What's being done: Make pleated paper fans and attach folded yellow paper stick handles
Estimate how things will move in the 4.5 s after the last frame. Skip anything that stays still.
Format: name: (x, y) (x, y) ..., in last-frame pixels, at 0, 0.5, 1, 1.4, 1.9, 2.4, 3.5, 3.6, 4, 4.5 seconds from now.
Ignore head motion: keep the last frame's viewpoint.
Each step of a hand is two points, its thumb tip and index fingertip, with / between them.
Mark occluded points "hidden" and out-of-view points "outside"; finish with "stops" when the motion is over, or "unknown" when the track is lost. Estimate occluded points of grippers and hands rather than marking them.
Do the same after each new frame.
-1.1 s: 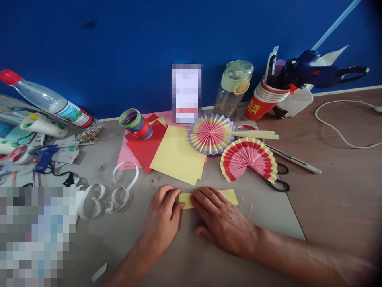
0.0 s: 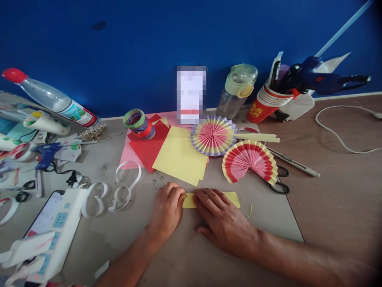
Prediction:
left hand: (181, 193)/(184, 195) (195, 216)/(198, 203) (195, 215)/(198, 205) (195, 220)/(198, 206) (197, 219)/(198, 203) (193, 218)/(201, 204) stops
right hand: (197, 227)/(193, 201) (195, 225)/(191, 199) (197, 222)/(190, 197) (197, 226)/(193, 194) (242, 194)/(230, 183) (239, 212)/(229, 197) (236, 193)/(232, 196) (234, 193)/(229, 192) (231, 188)/(229, 194) (231, 187)/(228, 192)

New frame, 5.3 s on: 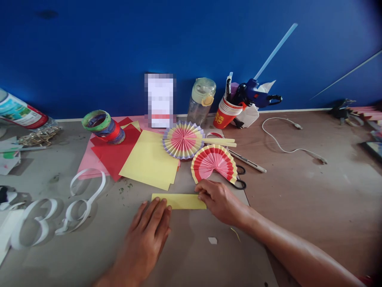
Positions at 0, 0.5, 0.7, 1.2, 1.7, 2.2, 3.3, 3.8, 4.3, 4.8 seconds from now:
left hand: (168, 224)/(173, 210) (172, 231)/(178, 209) (183, 247)/(180, 208) (189, 256)/(181, 208) (185, 249)/(177, 207) (163, 224)/(162, 207) (157, 206)/(161, 205) (158, 210)/(166, 202) (169, 207)/(172, 208) (165, 202)/(163, 206)
right hand: (204, 195)/(198, 194) (202, 194)/(200, 202) (201, 195)/(201, 205) (187, 219)/(183, 209) (194, 237)/(192, 211) (205, 230)/(202, 219) (199, 207)/(201, 214) (198, 209)/(197, 210) (199, 206)/(199, 212) (203, 201)/(201, 207)

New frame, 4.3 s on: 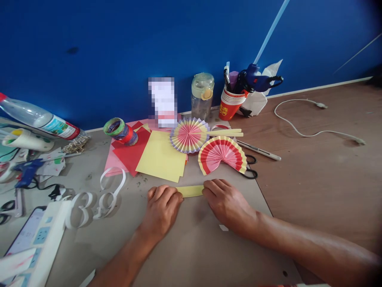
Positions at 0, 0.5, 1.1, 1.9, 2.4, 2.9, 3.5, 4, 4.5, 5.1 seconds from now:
left hand: (179, 197)/(182, 198) (175, 192)/(174, 196) (175, 190)/(171, 196) (174, 188)/(169, 195) (174, 186)/(169, 194) (168, 185)/(169, 185) (160, 185)/(164, 186) (165, 186)/(166, 191) stops
right hand: (208, 196)/(208, 201) (212, 191)/(210, 197) (212, 186)/(211, 193) (212, 184)/(210, 192) (211, 184)/(210, 192) (213, 183)/(210, 190) (219, 188)/(211, 192) (221, 189)/(212, 192) (205, 199)/(200, 196) (195, 238)/(187, 201)

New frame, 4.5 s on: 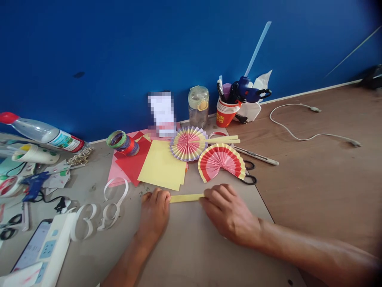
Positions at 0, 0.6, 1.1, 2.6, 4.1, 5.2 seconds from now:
folded yellow paper strip: (190, 197) (189, 198) (191, 199) (179, 206) (166, 208) (176, 216)
left hand: (167, 195)/(169, 200) (168, 195)/(169, 200) (166, 196)/(168, 201) (166, 199)/(164, 193) (149, 193)/(149, 189) (166, 201)/(166, 202)
right hand: (206, 207)/(201, 205) (198, 247)/(189, 209) (227, 216)/(214, 203) (195, 210)/(192, 209) (177, 214)/(180, 217) (172, 210)/(174, 216)

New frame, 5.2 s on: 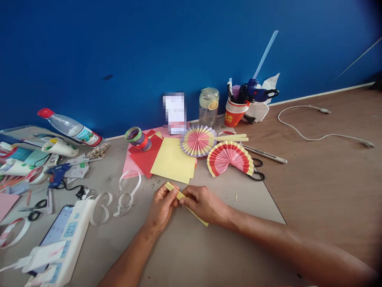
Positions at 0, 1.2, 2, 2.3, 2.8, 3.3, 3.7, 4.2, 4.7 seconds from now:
folded yellow paper strip: (187, 204) (191, 207) (176, 195) (168, 188) (171, 187) (171, 187) (173, 188) (178, 193) (177, 197)
left hand: (179, 189)/(178, 191) (179, 190)/(180, 192) (165, 182)/(165, 184) (156, 177)/(155, 178) (167, 184)/(169, 181) (181, 191)/(183, 195) (175, 185)/(177, 193) (177, 188)/(180, 192) (178, 188)/(179, 192)
right hand: (183, 198)/(185, 204) (184, 201)/(187, 208) (192, 207)/(189, 205) (192, 189)/(194, 192) (188, 193)/(191, 195) (186, 194)/(190, 199) (185, 197)/(190, 201) (183, 197)/(185, 204) (183, 197)/(182, 207)

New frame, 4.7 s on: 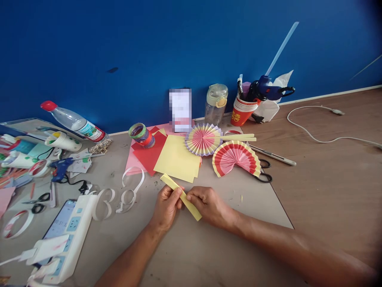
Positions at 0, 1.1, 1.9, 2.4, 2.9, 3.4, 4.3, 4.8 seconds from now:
folded yellow paper strip: (181, 196) (187, 199) (197, 197) (198, 196) (200, 195) (199, 193) (200, 192) (199, 190)
left hand: (183, 187)/(183, 190) (160, 180)/(162, 175) (189, 201)/(193, 201) (186, 200)/(191, 203) (185, 199)/(190, 201) (186, 194)/(189, 199) (184, 191)/(188, 197) (183, 190)/(188, 194)
right hand: (188, 197)/(186, 206) (192, 199)/(198, 206) (203, 196)/(204, 196) (211, 196)/(211, 200) (213, 197)/(214, 203) (213, 190)/(215, 197) (221, 190)/(215, 194) (215, 186)/(215, 193)

